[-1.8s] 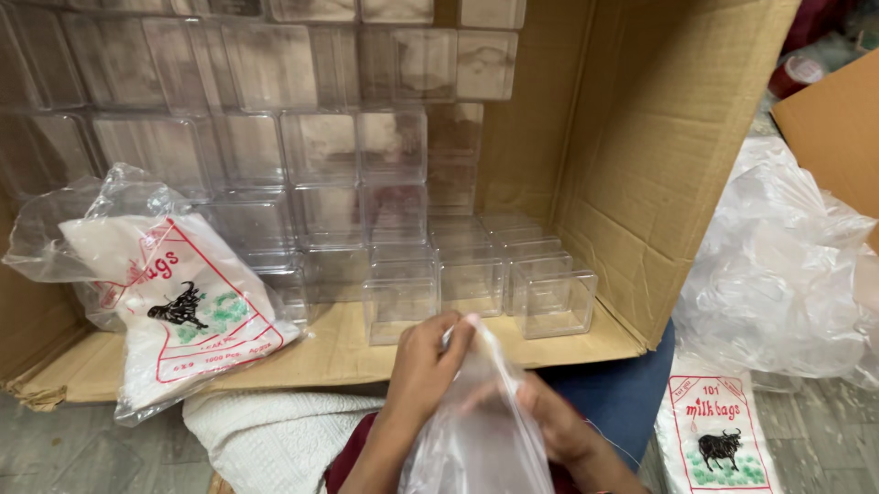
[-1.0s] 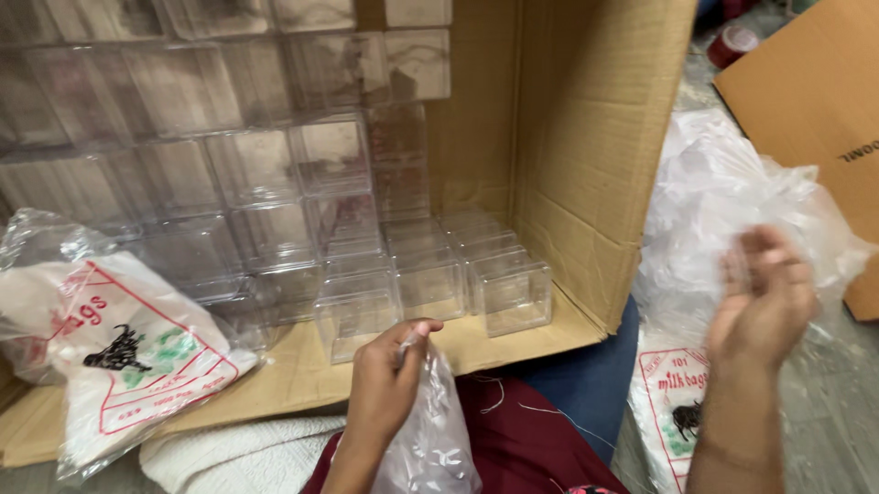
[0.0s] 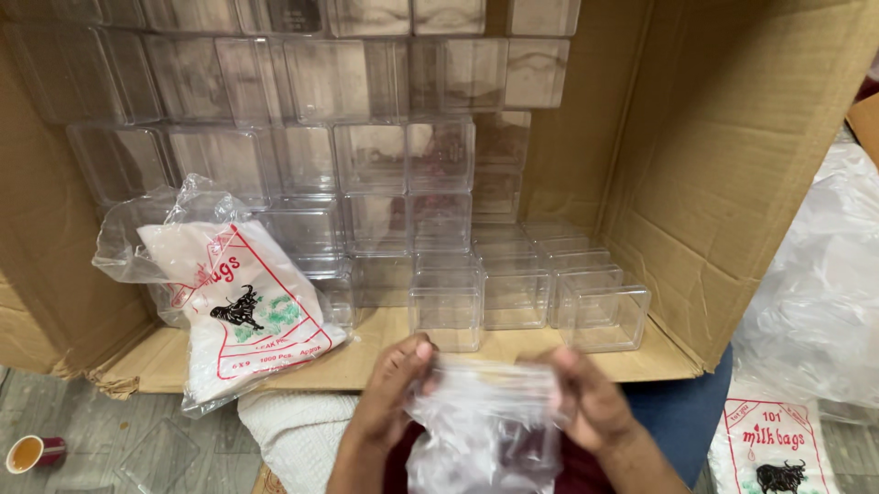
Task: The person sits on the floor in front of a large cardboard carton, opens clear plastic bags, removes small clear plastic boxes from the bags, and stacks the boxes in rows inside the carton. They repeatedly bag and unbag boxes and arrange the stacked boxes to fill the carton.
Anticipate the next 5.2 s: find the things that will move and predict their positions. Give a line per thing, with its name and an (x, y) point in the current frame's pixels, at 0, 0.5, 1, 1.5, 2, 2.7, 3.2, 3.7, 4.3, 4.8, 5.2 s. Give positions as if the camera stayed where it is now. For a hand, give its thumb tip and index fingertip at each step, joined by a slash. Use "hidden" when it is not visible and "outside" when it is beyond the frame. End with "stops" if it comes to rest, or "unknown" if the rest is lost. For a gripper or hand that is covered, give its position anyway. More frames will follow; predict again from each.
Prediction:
bunch of clear plastic bags: (474, 446) (460, 434) (461, 428) (540, 408) (552, 407) (559, 415) (574, 438) (581, 424) (553, 453) (577, 422) (582, 414)
clear plastic bag: (488, 405) (473, 378) (506, 368) (824, 323) hidden hidden hidden hidden hidden hidden hidden
clear plastic bag: hidden hidden hidden hidden hidden hidden (640, 386) (657, 371) (598, 422) outside outside
clear plastic box: (445, 318) (462, 337) (482, 356) (830, 344) hidden hidden hidden hidden hidden hidden hidden
clear plastic box: (606, 318) (606, 318) (606, 318) (606, 318) (606, 318) (606, 318) (606, 318) (656, 314) (594, 393) outside hidden
left hand: (438, 349)/(437, 371) (414, 318)/(412, 316) (442, 325)/(451, 324) (530, 315)/(527, 292) (547, 333)/(554, 305) (568, 343)/(559, 344) (581, 328)/(572, 339) (599, 292)/(598, 281) (544, 344)/(545, 341) (557, 321)/(562, 312) (562, 317)/(577, 318)
right hand: (560, 356)/(553, 389) (508, 316)/(495, 290) (521, 331)/(513, 325) outside/(835, 285) outside (609, 355)/(597, 345) (764, 351)/(731, 366) (697, 305)/(686, 283) (630, 348)/(603, 364) outside outside

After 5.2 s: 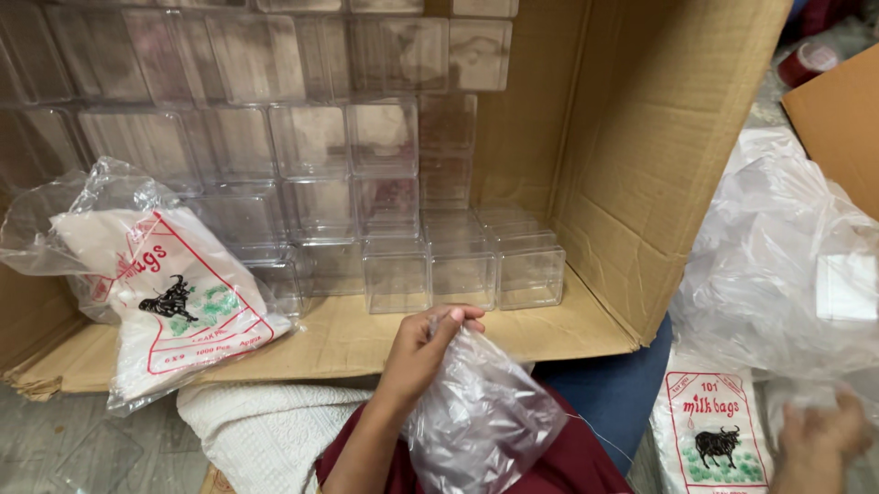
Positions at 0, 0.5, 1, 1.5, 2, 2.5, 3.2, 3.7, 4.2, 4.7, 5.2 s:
bunch of clear plastic bags: (478, 412) (453, 406) (448, 403) (455, 381) (448, 424) (434, 450) (443, 411) (458, 406) (423, 386) (416, 402) (398, 447)
clear plastic bag: (817, 409) (792, 423) (792, 423) (792, 423) (792, 423) (792, 423) (792, 423) hidden hidden hidden hidden
clear plastic bag: hidden hidden hidden (462, 319) (456, 376) (466, 411) (859, 439) (778, 421) stops
clear plastic bag: hidden hidden hidden hidden hidden hidden hidden hidden (408, 329) (393, 344) (415, 406)
clear plastic box: (463, 279) (463, 279) (463, 279) (463, 279) (466, 339) (455, 382) hidden hidden hidden hidden hidden
clear plastic box: (397, 281) (397, 281) (397, 281) (397, 281) (397, 281) (397, 281) (397, 281) (397, 281) (397, 281) (396, 304) (422, 371)
left hand: (461, 314)/(480, 314) (441, 316)/(454, 307) (438, 315)/(441, 340) (427, 275)/(422, 266) (420, 308)/(434, 300) (420, 344)/(427, 342) (442, 312)/(454, 307) (450, 311)/(468, 322) (371, 289)/(365, 298) (361, 296)/(366, 281) (409, 345)/(415, 345)
right hand: (850, 387)/(843, 382) (476, 343)/(474, 324) (485, 322)/(476, 322) (505, 267)/(500, 253) (527, 327)/(521, 307) (498, 343)/(490, 339) (873, 443)/(862, 432) (530, 338)/(524, 329) (469, 275)/(463, 276) (461, 293)/(452, 275) (470, 356)/(458, 351)

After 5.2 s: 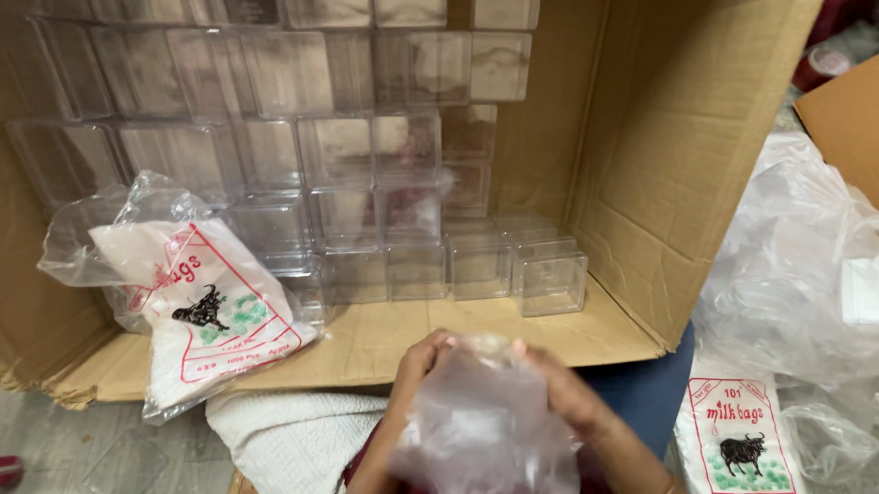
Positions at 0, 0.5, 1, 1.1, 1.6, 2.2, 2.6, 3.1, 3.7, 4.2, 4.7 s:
bunch of clear plastic bags: (453, 453) (516, 418) (545, 412) (553, 414) (538, 417) (539, 401) (532, 380) (508, 409) (556, 399) (557, 380) (512, 354)
clear plastic bag: (483, 412) (871, 352) outside outside outside outside outside outside hidden hidden hidden
clear plastic bag: hidden hidden hidden hidden hidden (562, 364) (574, 316) (559, 355) (792, 358) (857, 421) (803, 418)
clear plastic box: (481, 377) (874, 360) hidden hidden hidden hidden hidden hidden hidden hidden hidden
clear plastic box: (552, 283) (552, 283) (552, 283) (552, 283) (552, 283) (552, 283) (558, 275) (530, 347) (789, 362) hidden hidden
left hand: (460, 351)/(464, 352) (490, 313)/(496, 313) (526, 331)/(519, 320) (532, 335)/(525, 318) (526, 343)/(527, 317) (512, 313)/(502, 324) (519, 259)/(516, 246) (478, 322)/(484, 317) (533, 308)/(528, 289) (508, 308)/(508, 272) (478, 293)/(482, 260)
right hand: (515, 362)/(501, 357) outside (826, 363)/(826, 353) (678, 350)/(684, 315) (564, 339)/(561, 328) (651, 319)/(631, 346) (597, 258)/(588, 243) (581, 329)/(565, 318) (790, 346)/(752, 316) (877, 420)/outside (506, 319)/(497, 309)

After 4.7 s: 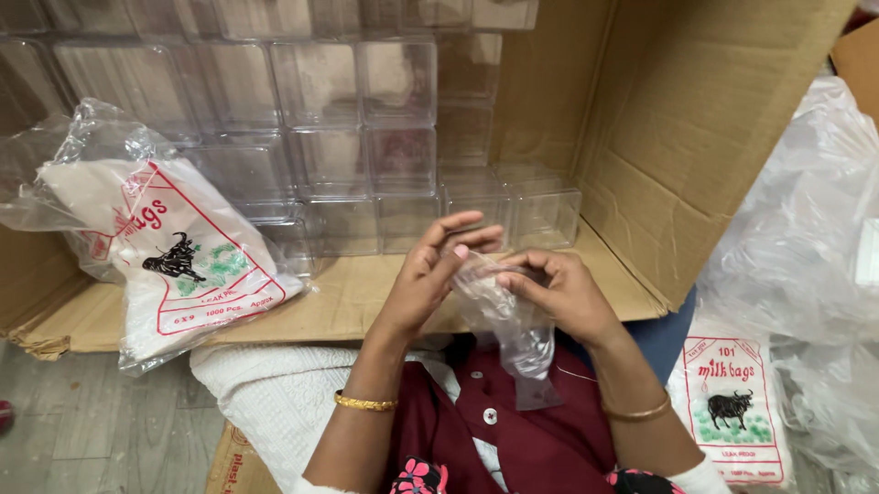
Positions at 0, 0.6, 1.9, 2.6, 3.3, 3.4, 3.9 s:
bunch of clear plastic bags: (508, 322) (514, 311) (396, 277) outside (822, 359) (822, 359) hidden
clear plastic box: (474, 213) (474, 213) (414, 300) outside hidden hidden hidden
left hand: (472, 250)/(478, 213) (439, 250)/(437, 263) (420, 173)/(421, 172) (545, 430)/(559, 390) (495, 420)/(511, 379) (485, 405)/(503, 367) (395, 255)/(414, 225)
right hand: (502, 280)/(492, 268) (571, 256)/(557, 278) (455, 216)/(423, 226) outside (555, 156)/(563, 126) (521, 122)/(528, 97) (465, 66)/(501, 43)

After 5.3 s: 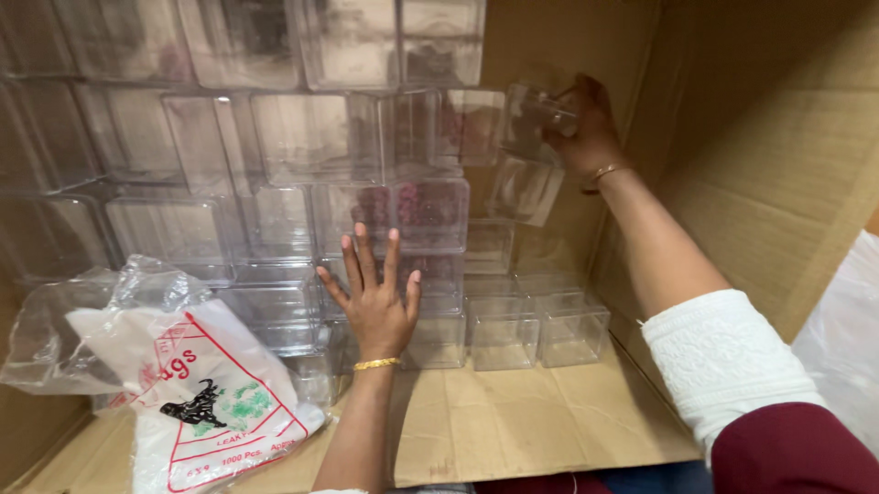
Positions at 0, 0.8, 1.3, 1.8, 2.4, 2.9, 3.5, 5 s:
printed milk bags packet: (195, 395) (195, 395) (195, 395) (195, 395) (195, 395) (195, 395) (195, 395) (185, 421)
clear plastic box: (538, 121) (450, 390) (456, 399) (469, 420) (471, 414) (468, 412) (475, 412) (583, 364)
left hand: (416, 272)/(394, 232) (402, 376)/(438, 329) (422, 368)/(468, 363) (432, 376)/(482, 387) (434, 380)/(483, 392) (435, 380)/(482, 390) (440, 381)/(478, 376) (229, 446)/(145, 412)
right hand: (544, 136)/(559, 96) (483, 400)/(482, 370) (471, 458)/(489, 384) outside/(512, 398) outside/(509, 391) outside/(490, 392) outside/(507, 393) (642, 382)/(652, 347)

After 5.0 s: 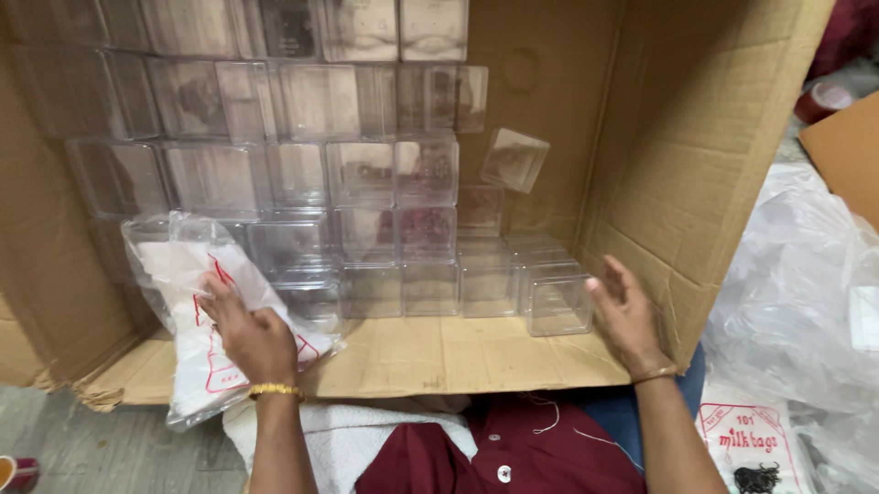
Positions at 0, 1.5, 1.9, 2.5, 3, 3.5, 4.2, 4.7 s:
printed milk bags packet: (220, 316) (547, 193) stops
clear plastic box: (515, 161) (518, 93) (480, 173) (494, 169) (500, 314) stops
clear plastic box: (367, 236) (367, 236) (367, 236) (367, 236) (367, 236) (367, 236) (360, 252) (332, 274)
left hand: (258, 308)/(199, 266) (408, 230)/(392, 188) (411, 229)/(396, 186) (410, 230)/(394, 187) (410, 235)/(394, 193) (309, 258)/(286, 232) (356, 249)/(317, 221) (301, 277)/(268, 273)
right hand: (596, 283)/(608, 261) (512, 119)/(516, 87) (477, 193)/(470, 161) (504, 202)/(490, 129) (495, 329)/(482, 253) (427, 177)/(450, 146) (426, 247)/(421, 195) (418, 251)/(401, 191)

